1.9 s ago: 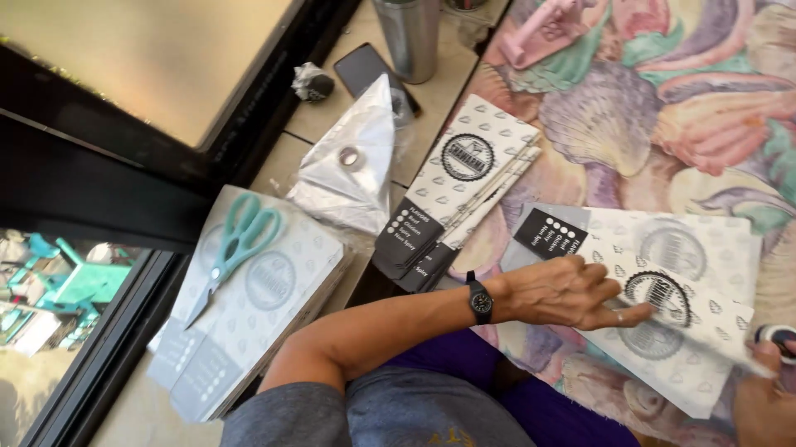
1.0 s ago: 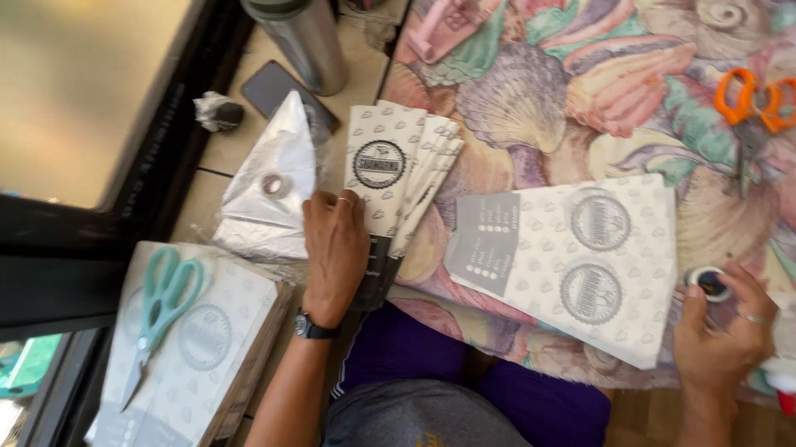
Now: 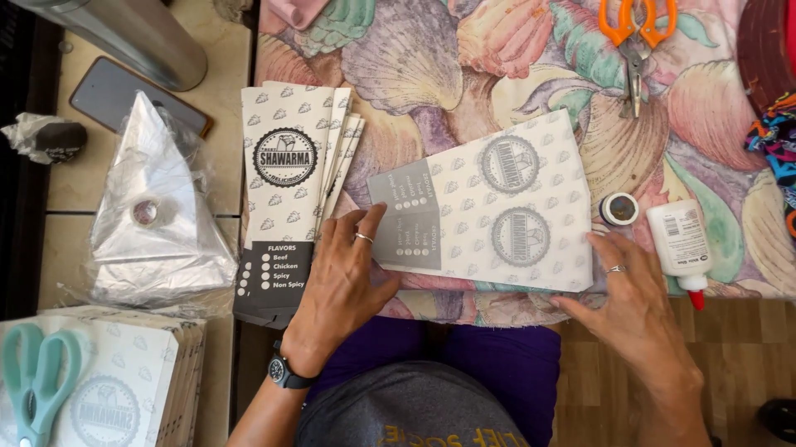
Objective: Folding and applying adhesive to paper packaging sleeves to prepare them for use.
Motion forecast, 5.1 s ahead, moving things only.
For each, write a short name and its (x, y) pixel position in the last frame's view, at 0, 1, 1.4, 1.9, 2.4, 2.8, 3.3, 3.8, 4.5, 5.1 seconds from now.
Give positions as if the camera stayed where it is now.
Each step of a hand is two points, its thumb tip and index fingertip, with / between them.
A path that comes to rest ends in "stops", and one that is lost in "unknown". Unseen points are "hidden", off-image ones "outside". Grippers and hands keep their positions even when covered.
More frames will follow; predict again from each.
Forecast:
left hand: (394, 273)/(381, 206) (395, 271)/(387, 209) (395, 271)/(386, 232) (400, 268)/(383, 237) stops
right hand: (562, 303)/(592, 235) (565, 291)/(583, 266) (565, 292)/(582, 267) (563, 290)/(580, 274) (515, 289)/(520, 277) (499, 278)/(498, 276) (501, 274)/(499, 275) (502, 274)/(500, 275) (501, 267)/(504, 268) (500, 268)/(502, 269)

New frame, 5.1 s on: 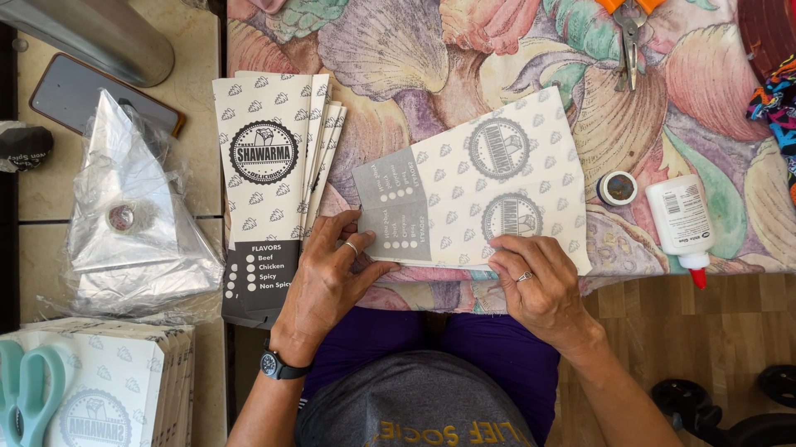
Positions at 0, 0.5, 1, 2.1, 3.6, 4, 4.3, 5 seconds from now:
left hand: (391, 260)/(369, 236) (391, 251)/(368, 236) (394, 253)/(370, 237) (383, 255)/(376, 256) (382, 241)/(377, 243) (383, 241)/(378, 243) (376, 238)/(376, 247) (401, 278)/(426, 254)
right hand: (491, 259)/(493, 260) (483, 265)/(488, 258) (484, 255)/(489, 258) (437, 255)/(435, 258) (434, 246)/(439, 251) (437, 246)/(444, 252) (444, 250)/(440, 250) (482, 255)/(493, 252)

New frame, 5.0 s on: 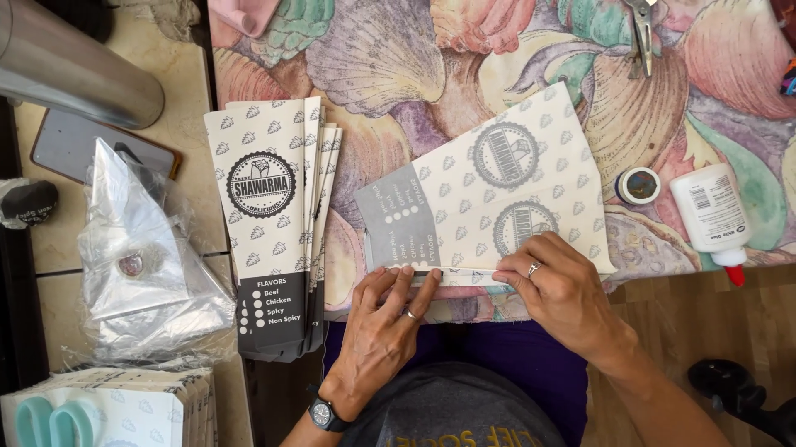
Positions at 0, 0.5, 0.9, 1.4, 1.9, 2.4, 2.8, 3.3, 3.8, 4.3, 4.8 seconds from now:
small round white jar: (638, 186) (638, 186) (638, 186) (638, 186) (638, 186) (638, 186) (638, 186) (508, 271) (528, 269) (565, 263) (551, 274)
left hand: (412, 299)/(435, 275) (445, 309)/(462, 271) (415, 295)/(491, 273) (412, 289)/(496, 272) (413, 295)/(496, 269) (406, 296)/(494, 270) (436, 303)/(496, 269) (423, 300)/(494, 271) (420, 296)/(495, 267) (424, 300)/(493, 266) (431, 307)/(489, 264)
right hand: (494, 270)/(506, 267) (494, 264)/(505, 262) (517, 266)/(531, 270) (532, 264)/(542, 264) (566, 265)/(574, 267) (571, 261)/(588, 251) (632, 213)/(657, 190) (507, 291)/(521, 281) (520, 288)/(532, 277) (557, 282)/(565, 270) (542, 296)/(546, 275)

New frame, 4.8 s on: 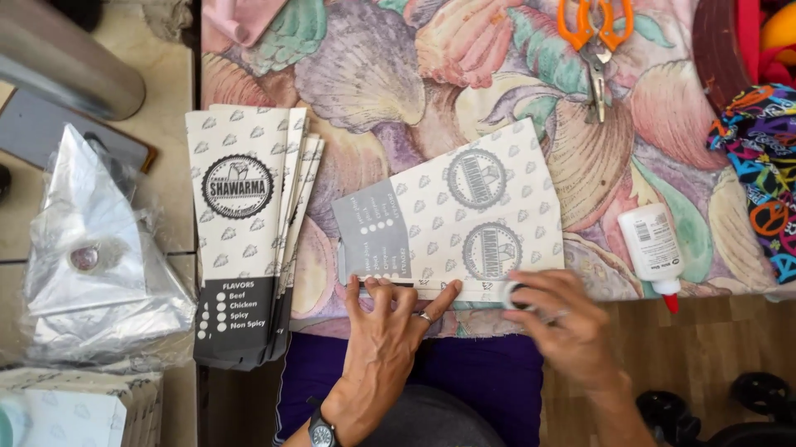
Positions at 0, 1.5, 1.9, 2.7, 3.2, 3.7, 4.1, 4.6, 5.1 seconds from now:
small round white jar: (515, 294) (398, 286) (402, 290) (353, 276) (301, 247) (308, 262) stops
left hand: (400, 323)/(459, 282) (419, 311)/(399, 281) (412, 306)/(399, 284) (368, 290)/(353, 274) (315, 281)/(316, 245) (368, 286)/(354, 308) (362, 276)/(362, 293) (405, 314)/(413, 294) (432, 317)/(419, 279)
right hand: (506, 315)/(511, 295) (425, 311)/(439, 283) (447, 306)/(448, 286) (444, 306)/(447, 286) (437, 313)/(446, 286) (449, 294)/(442, 286) (445, 290)/(446, 288) (449, 281)/(453, 285) (433, 267)/(435, 276)

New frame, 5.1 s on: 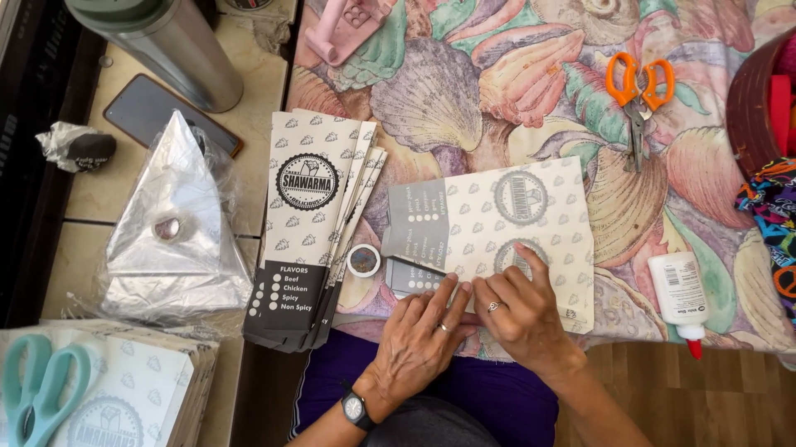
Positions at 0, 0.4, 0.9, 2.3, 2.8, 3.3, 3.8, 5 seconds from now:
shawarma paper sleeve sheet: (493, 238) (493, 235) (493, 234) (503, 263) (501, 263) (502, 264) (500, 265) (498, 256)
small round white jar: (363, 260) (363, 260) (363, 260) (363, 260) (363, 260) (363, 260) (363, 260) (376, 241)
left hand: (472, 325)/(467, 286) (474, 319)/(461, 280) (477, 315)/(461, 278) (428, 272)/(438, 268) (423, 267)/(435, 266) (430, 266)/(443, 274) (459, 292)/(454, 274) (453, 275)/(466, 250)
right hand: (479, 278)/(480, 286) (504, 189)/(502, 170) (498, 174)/(502, 172) (559, 310)/(557, 307) (558, 312)/(560, 308) (556, 309)/(556, 309) (554, 308)/(551, 308) (376, 254)/(369, 253)

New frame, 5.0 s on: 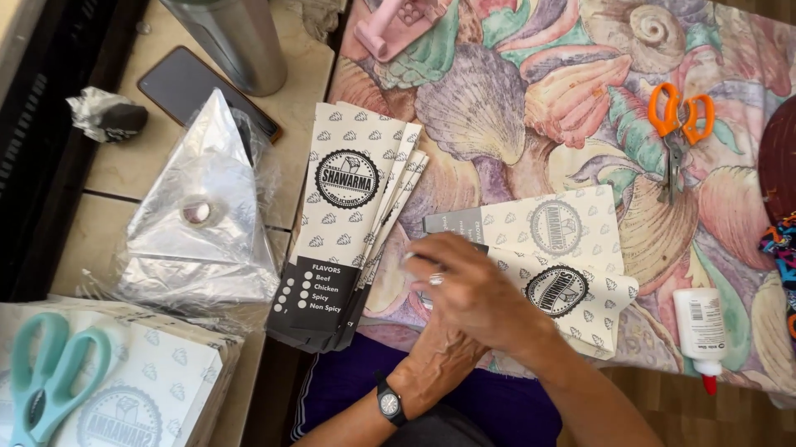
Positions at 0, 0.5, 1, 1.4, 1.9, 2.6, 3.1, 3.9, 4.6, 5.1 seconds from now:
shawarma paper sleeve sheet: (532, 284) (543, 291) (524, 290) (533, 293) (523, 292) (524, 293) (523, 293) (526, 296) (546, 289) (336, 231)
small round white jar: (413, 258) (430, 229) (604, 277) (426, 238) (604, 280) (626, 291) (608, 354) (577, 276) (647, 299) (650, 303)
left hand: (482, 299)/(499, 275) (483, 335)/(522, 310) (478, 333)/(520, 310) (487, 339)/(517, 315) (484, 339)/(522, 313) (497, 346)/(523, 314) (488, 338)/(535, 322) (511, 365)/(538, 323) (486, 289)/(540, 291) (358, 266)/(300, 256)
right hand: (413, 273)/(408, 272) (431, 258)/(426, 241) (602, 298)/(606, 275) (420, 258)/(416, 240) (596, 298)/(599, 278) (614, 300)/(624, 283) (595, 368)/(605, 351) (572, 291)/(571, 273) (633, 303)/(649, 291) (633, 303)/(650, 295)

